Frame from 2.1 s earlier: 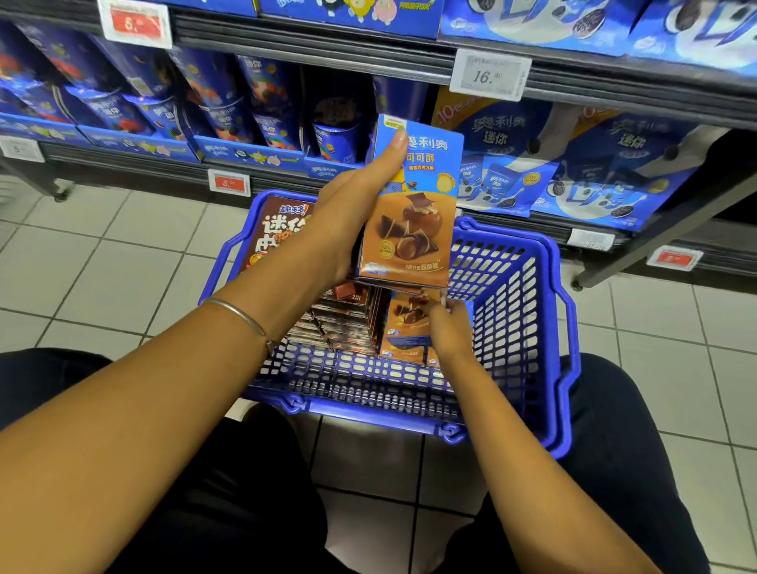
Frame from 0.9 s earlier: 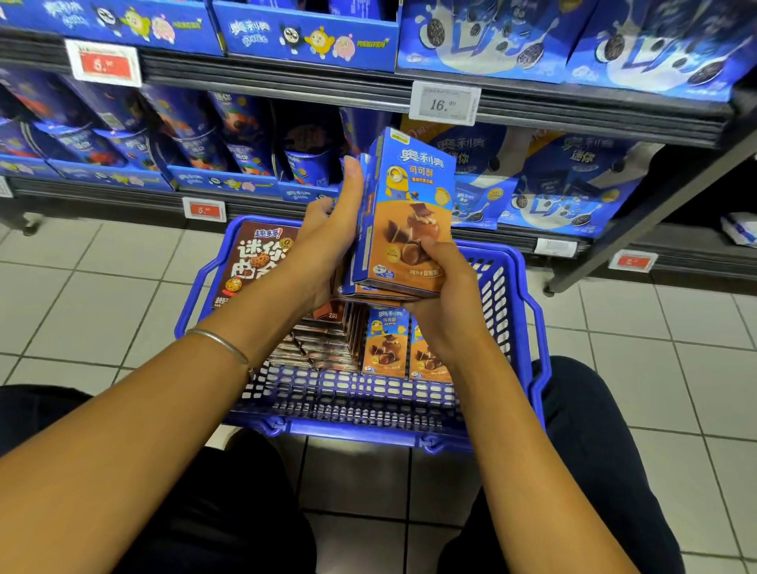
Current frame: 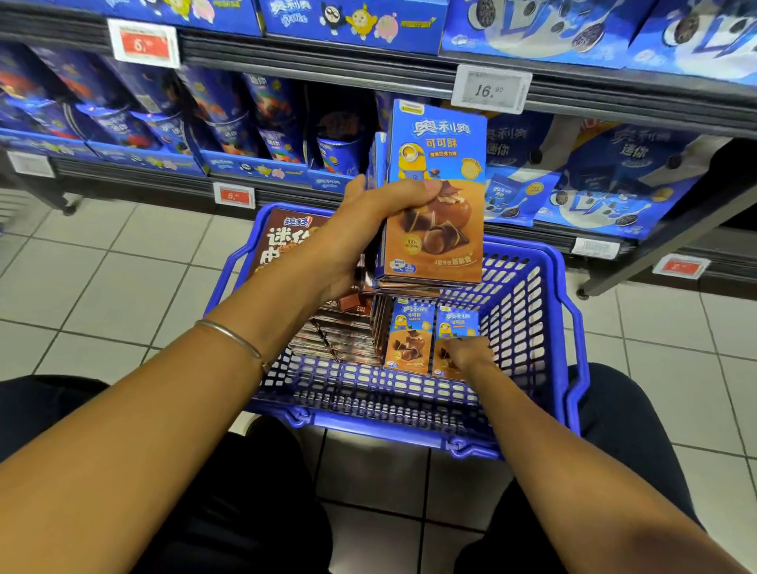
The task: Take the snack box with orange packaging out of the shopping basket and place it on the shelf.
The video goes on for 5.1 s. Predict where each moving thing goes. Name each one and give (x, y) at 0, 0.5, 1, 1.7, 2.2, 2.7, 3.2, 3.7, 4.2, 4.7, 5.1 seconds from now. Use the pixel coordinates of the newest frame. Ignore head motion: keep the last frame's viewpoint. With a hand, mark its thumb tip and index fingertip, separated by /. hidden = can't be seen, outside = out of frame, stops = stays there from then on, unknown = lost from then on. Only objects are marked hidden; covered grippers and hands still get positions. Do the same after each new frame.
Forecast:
orange and blue snack box: (455, 335) (451, 334) (453, 314) (410, 332) (409, 327) (495, 241) (560, 146) (453, 54) hidden hidden hidden
orange and blue snack box: (410, 337) (410, 337) (410, 337) (410, 337) (405, 362) (472, 302) (494, 167) (373, 12) hidden hidden hidden
orange and blue snack box: (434, 195) (442, 196) (431, 187) (427, 184) (435, 180) (412, 179) (402, 208) (361, 176) outside hidden hidden
orange and blue snack box: (402, 285) (410, 289) (419, 276) (406, 280) (412, 278) (394, 269) (390, 281) (386, 246) outside hidden hidden
orange and blue snack box: (400, 293) (399, 295) (409, 289) (403, 291) (409, 289) (386, 282) (388, 292) (381, 261) outside hidden hidden
left hand: (433, 195)/(395, 188) (439, 196)/(400, 183) (421, 176)/(416, 197) (406, 159)/(416, 203) (410, 159)/(407, 168) (378, 163)/(381, 181) (425, 191)/(386, 196) (386, 110)/(392, 161) unknown
right hand: (444, 349)/(451, 354) (448, 354)/(476, 341) (455, 317)/(456, 326) (404, 341)/(417, 344) (403, 337)/(424, 338) (480, 267)/(469, 258) (542, 178)/(522, 180) (452, 121)/(446, 133) unknown

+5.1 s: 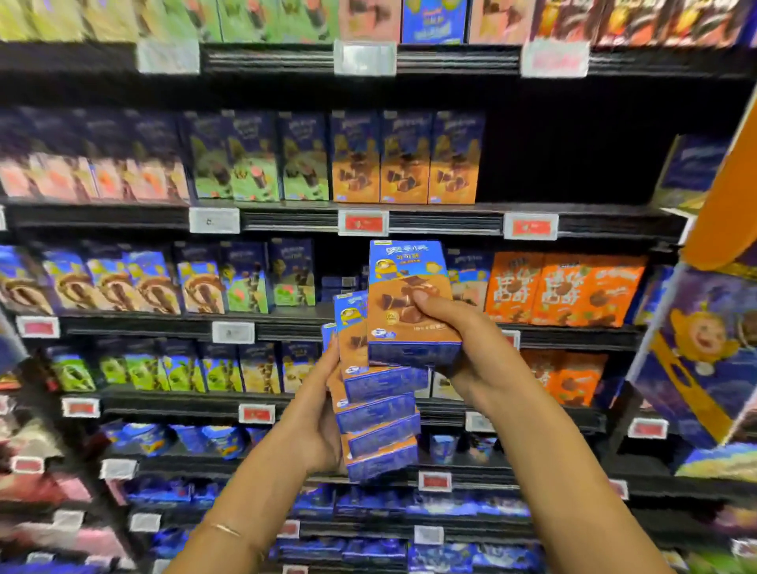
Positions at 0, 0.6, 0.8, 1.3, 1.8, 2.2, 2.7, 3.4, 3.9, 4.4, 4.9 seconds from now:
orange and blue snack box: (410, 298) (379, 154) (367, 153) (366, 158) (361, 145) stops
orange and blue snack box: (357, 349) (342, 283) (341, 283) (334, 279) (336, 281) (383, 241) (440, 155) (409, 160) stops
orange and blue snack box: (373, 412) (330, 341) (329, 339) (321, 334) (324, 338) (337, 295) (362, 279) (361, 276) (369, 280) (415, 246) (467, 153)
orange and blue snack box: (381, 437) (339, 366) (338, 364) (327, 358) (330, 361) (343, 352) (367, 339) (367, 334) (374, 337) (376, 311) (381, 294)
orange and blue snack box: (383, 462) (337, 385) (336, 382) (325, 376) (326, 376) (341, 365) (365, 350) (366, 346) (374, 347) (388, 358) (389, 345)
left hand: (351, 338)/(385, 373) (313, 284)/(346, 319) (314, 284)/(347, 318) (312, 275)/(344, 315) (314, 276)/(346, 306) (329, 274)/(356, 293) (350, 262)/(373, 278) (350, 260)/(369, 273) (357, 263)/(377, 275) (373, 277)/(391, 299) (377, 266)/(391, 282)
right hand: (408, 304)/(405, 314) (384, 177)/(401, 165) (379, 171)/(399, 156) (372, 175)/(396, 171) (340, 272)/(357, 273) (393, 246)/(407, 233) (449, 166)/(470, 151) (419, 170)/(435, 152) (372, 255)/(387, 254) (419, 246)/(429, 235) (472, 153)/(491, 148)

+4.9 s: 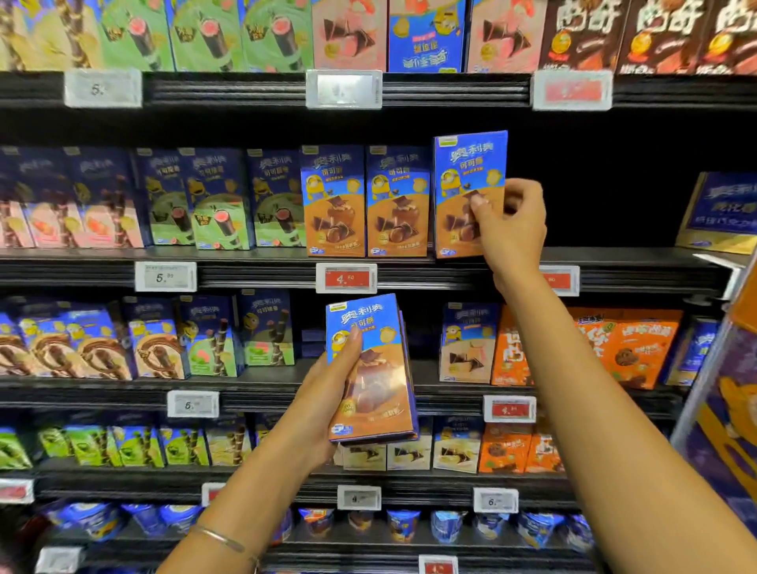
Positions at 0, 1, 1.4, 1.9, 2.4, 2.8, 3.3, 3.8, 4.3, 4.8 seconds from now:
orange and blue snack box: (397, 201) (394, 200) (393, 200) (395, 198) (401, 178) stops
orange and blue snack box: (470, 195) (459, 197) (457, 196) (456, 196) (450, 195) stops
orange and blue snack box: (368, 368) (301, 204) (318, 208) (327, 203) (320, 236) (331, 295) (377, 201) (370, 204) (368, 176) (369, 202)
orange and blue snack box: (378, 438) (351, 240) (343, 280) (344, 274) (324, 286) (309, 296) (291, 307) (297, 298) (363, 270) (460, 198)
left hand: (362, 335)/(382, 349) (307, 180)/(322, 191) (325, 186)/(336, 200) (334, 178)/(343, 195) (323, 216)/(323, 220) (281, 254)/(331, 260) (255, 284)/(281, 293) (261, 270)/(284, 281) (333, 239)/(347, 244) (375, 213)/(295, 170)
right hand: (476, 195)/(498, 189) (410, 218)/(501, 182) (412, 218)/(483, 190) (414, 218)/(480, 194) (392, 217)/(407, 210) (348, 290)/(356, 278) (394, 201)/(405, 188) (379, 202)/(402, 202) (370, 268)/(395, 236) (467, 198)/(489, 184)

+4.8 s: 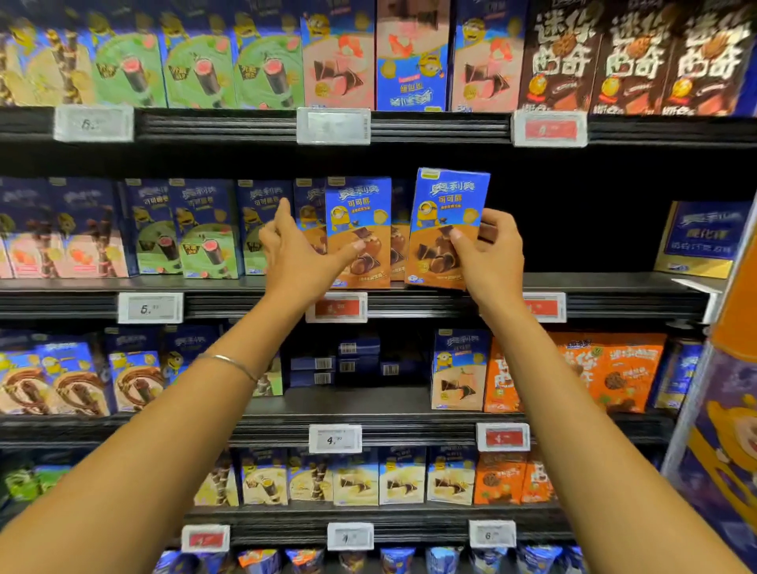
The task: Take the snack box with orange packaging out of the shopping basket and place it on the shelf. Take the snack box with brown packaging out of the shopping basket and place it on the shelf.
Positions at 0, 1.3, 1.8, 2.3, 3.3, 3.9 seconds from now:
orange and blue snack box: (447, 228) (426, 233) (427, 235) hidden hidden hidden
left hand: (365, 243)/(285, 200) (375, 250)/(295, 220) (322, 240)/(272, 225) (317, 562)/(335, 563) outside outside
right hand: (454, 228)/(475, 214) (431, 233)/(459, 225) (467, 251)/(491, 234) (468, 533)/(462, 540) outside outside

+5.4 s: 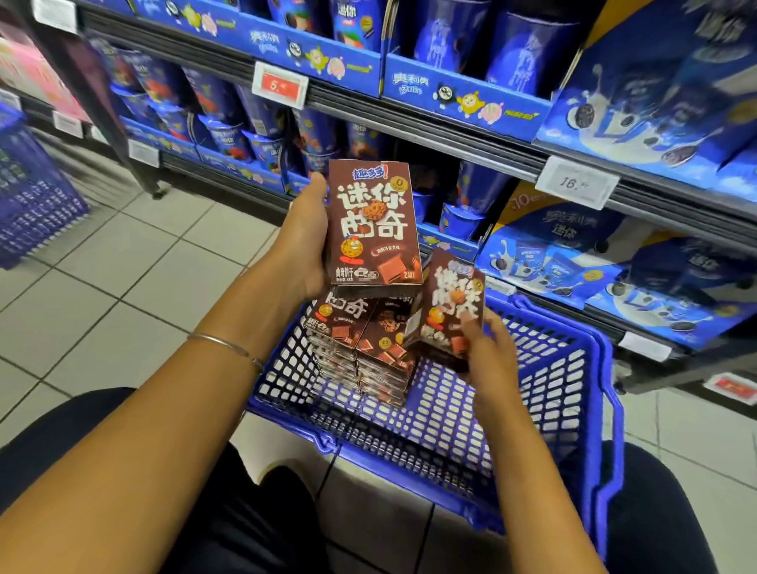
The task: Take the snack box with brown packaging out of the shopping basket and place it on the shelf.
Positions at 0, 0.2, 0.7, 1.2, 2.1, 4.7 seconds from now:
brown mini cookie box: (373, 225) (382, 224) (360, 253) (393, 288) (332, 240) (376, 282)
brown mini cookie box: (447, 308) (481, 237) (412, 220) (399, 209) (375, 199) (375, 263)
brown mini cookie box: (388, 334) (388, 334) (388, 334) (388, 334) (447, 274) (357, 214)
brown mini cookie box: hidden hidden hidden hidden (391, 343) (415, 152)
left hand: (321, 175)/(368, 204) (332, 174)/(378, 204) (370, 163)/(410, 202) (402, 182)/(409, 203) (391, 189)/(380, 193) (341, 149)/(391, 189)
right hand: (467, 313)/(465, 304) (506, 252)/(497, 239) (438, 224)/(437, 206) (455, 243)/(439, 244) (459, 292)/(467, 281) (459, 157)/(447, 161)

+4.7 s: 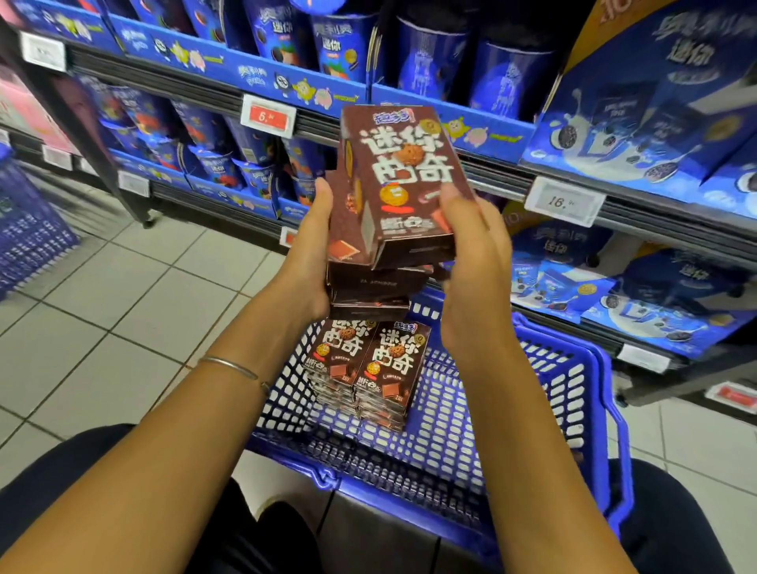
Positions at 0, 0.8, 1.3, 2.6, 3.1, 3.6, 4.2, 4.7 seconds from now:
brown mini cookie box: (370, 310) (421, 103) hidden hidden hidden hidden hidden hidden
brown mini cookie box: (369, 292) (434, 76) hidden hidden hidden hidden hidden hidden
brown mini cookie box: (349, 243) outside hidden hidden hidden hidden hidden hidden
brown mini cookie box: (405, 183) outside hidden hidden hidden hidden hidden hidden
left hand: (331, 178)/(383, 214) outside unknown

